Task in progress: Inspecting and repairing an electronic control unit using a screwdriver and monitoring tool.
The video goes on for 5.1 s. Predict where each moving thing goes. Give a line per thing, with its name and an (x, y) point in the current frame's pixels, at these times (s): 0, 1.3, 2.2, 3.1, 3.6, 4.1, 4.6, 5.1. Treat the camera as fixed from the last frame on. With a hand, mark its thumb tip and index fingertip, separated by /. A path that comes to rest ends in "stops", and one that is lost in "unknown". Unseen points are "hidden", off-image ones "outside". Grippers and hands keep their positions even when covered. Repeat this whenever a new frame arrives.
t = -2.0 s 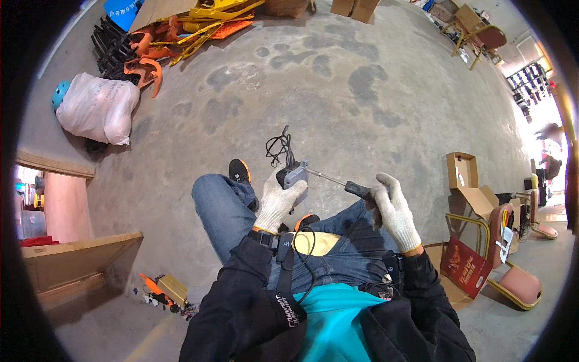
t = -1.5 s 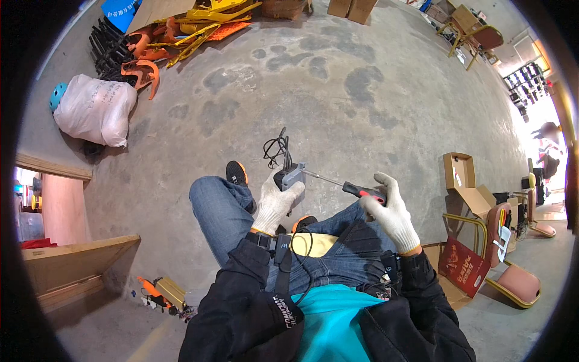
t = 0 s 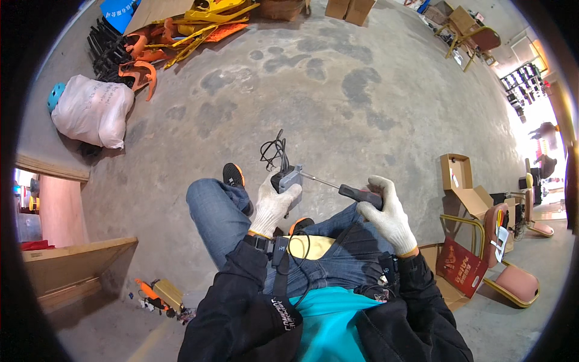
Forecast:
gray electronic control unit with black cables: (289, 180) (288, 181) (291, 180) (292, 182) (293, 188) (276, 178) (280, 165) (271, 171)
screwdriver with black and red handle: (345, 190) (345, 195) (346, 195) (346, 197) (407, 173) (380, 159) (343, 167) (316, 160)
left hand: (298, 188)/(287, 172) (298, 189)/(294, 173) (299, 190)/(290, 173) (300, 192)/(290, 177) (293, 179)/(296, 173) (272, 173)/(275, 161) (275, 160)/(277, 156) (268, 167)/(261, 172)
right hand: (363, 201)/(373, 180) (360, 203)/(359, 196) (357, 211)/(360, 192) (361, 204)/(356, 204) (407, 184)/(396, 174) (379, 147)/(369, 146) (333, 165)/(334, 169) (306, 159)/(312, 166)

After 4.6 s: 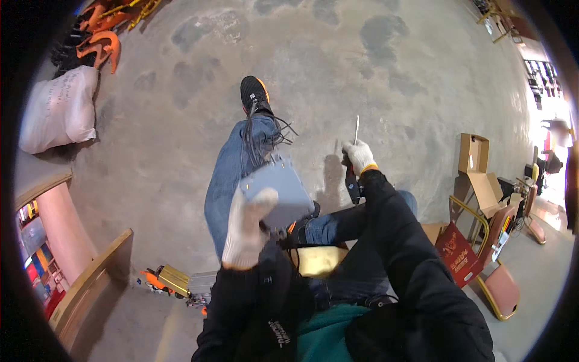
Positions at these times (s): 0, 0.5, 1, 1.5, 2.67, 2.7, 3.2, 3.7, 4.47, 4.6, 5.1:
gray electronic control unit with black cables: (279, 194) (267, 199) (261, 198) (277, 195) (281, 252) (283, 250) (299, 257) (305, 245) (306, 242) (305, 239) (318, 238)
screwdriver with black and red handle: (355, 145) (320, 126) (310, 128) (341, 148) (383, 353) (377, 352) (369, 242) (351, 243) (346, 236) (345, 233) (348, 216)
left hand: (272, 194)/(274, 170) (263, 209)/(253, 187) (260, 206)/(249, 189) (277, 198)/(269, 172) (277, 263)/(297, 226) (281, 262)/(299, 227) (303, 265)/(305, 229) (318, 252)/(312, 227) (321, 254)/(318, 229) (320, 252)/(316, 224) (326, 258)/(318, 223)
right hand: (343, 141)/(343, 146) (307, 125)/(314, 132) (301, 132)/(306, 137) (322, 138)/(319, 140) outside/(330, 357) (343, 361)/(332, 356) (340, 248)/(333, 238) (327, 253)/(322, 247) (324, 248)/(324, 240) (322, 249)/(323, 240) (327, 249)/(338, 219)

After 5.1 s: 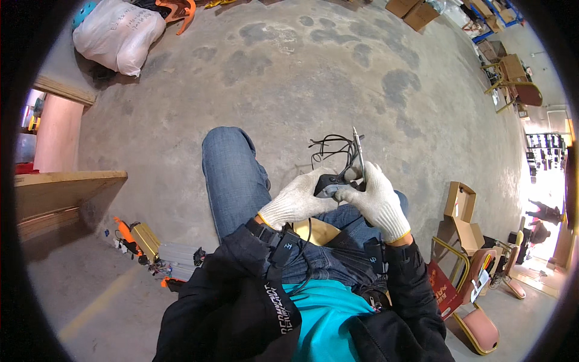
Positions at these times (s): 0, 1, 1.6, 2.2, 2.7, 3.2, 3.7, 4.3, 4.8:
gray electronic control unit with black cables: (333, 187) (347, 182) (334, 191) (330, 193) (330, 187) (324, 177) (311, 152) stops
screwdriver with black and red handle: (363, 167) (369, 181) (364, 180) (357, 183) (361, 178) (382, 181) (379, 188) (355, 194) (350, 194)
left hand: (336, 207)/(333, 180) (341, 207)/(335, 195) (342, 208)/(348, 184) (342, 208)/(349, 179) (333, 203)/(335, 183) (330, 182)/(326, 163) (321, 155)/(309, 135) (321, 159)/(306, 137) (319, 158)/(305, 139)
right hand: (341, 193)/(353, 174) (348, 188)/(348, 181) (340, 191)/(342, 182) (336, 196)/(332, 181) (337, 192)/(335, 176) (373, 182)/(371, 172) (372, 210)/(378, 181) (358, 220)/(364, 190) (352, 218)/(359, 188)

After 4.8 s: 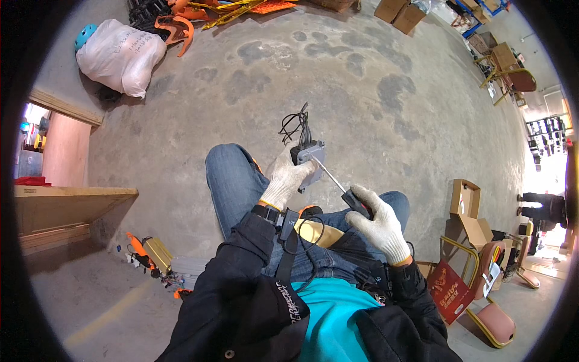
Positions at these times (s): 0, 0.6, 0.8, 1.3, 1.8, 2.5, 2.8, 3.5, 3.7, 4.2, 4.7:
gray electronic control unit with black cables: (310, 162) (311, 163) (311, 162) (311, 162) (311, 162) (310, 162) (307, 160) (295, 164) stops
screwdriver with black and red handle: (347, 195) (347, 195) (347, 195) (347, 195) (347, 195) (350, 195) (352, 189) (349, 183) (345, 181) stops
left hand: (317, 164)/(303, 148) (319, 166)/(304, 145) (316, 167)/(303, 145) (318, 167)/(305, 146) (318, 166)/(305, 146) (318, 168)/(302, 146) (317, 166)/(301, 146) (302, 165)/(299, 148) (299, 162)/(293, 144) (300, 164)/(292, 146) (301, 166)/(293, 147)

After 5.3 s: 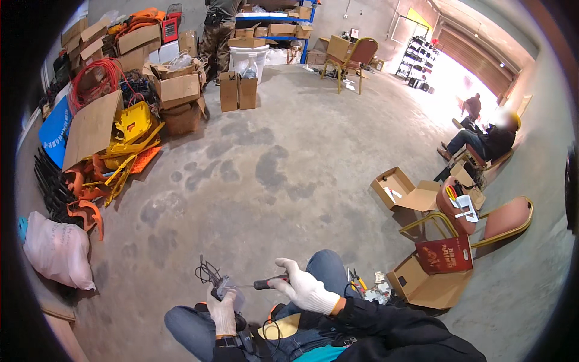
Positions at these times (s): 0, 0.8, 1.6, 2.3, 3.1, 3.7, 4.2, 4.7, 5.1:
screwdriver with black and red handle: (260, 285) (264, 280) (266, 279) (268, 279) (269, 279) (267, 279) (271, 279) (270, 280) (267, 283)
right hand: (275, 285)/(281, 258) (286, 285)/(286, 255) (285, 281)/(291, 253) (288, 281)/(290, 251) (290, 281)/(291, 252) (285, 280)/(288, 259) (288, 285)/(293, 264) (288, 281)/(291, 258) (283, 283)/(284, 269)

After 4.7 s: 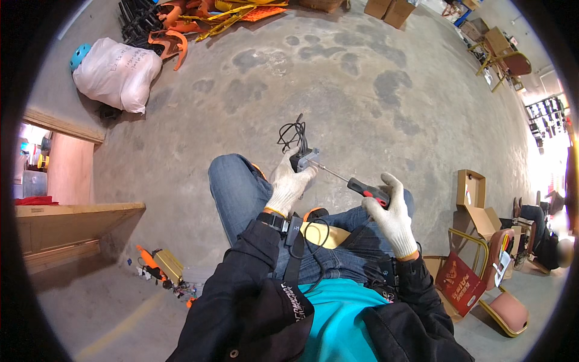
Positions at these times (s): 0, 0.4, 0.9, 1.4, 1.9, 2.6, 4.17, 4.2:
screwdriver with black and red handle: (352, 184) (351, 184) (349, 184) (349, 186) (351, 186) (353, 191) (350, 195) (350, 195)
right hand: (370, 196)/(385, 176) (368, 195)/(375, 182) (366, 199)/(374, 184) (363, 204)/(370, 190) (367, 205)/(370, 189) (360, 208)/(365, 189) (365, 208)/(362, 210) (366, 208)/(362, 212)

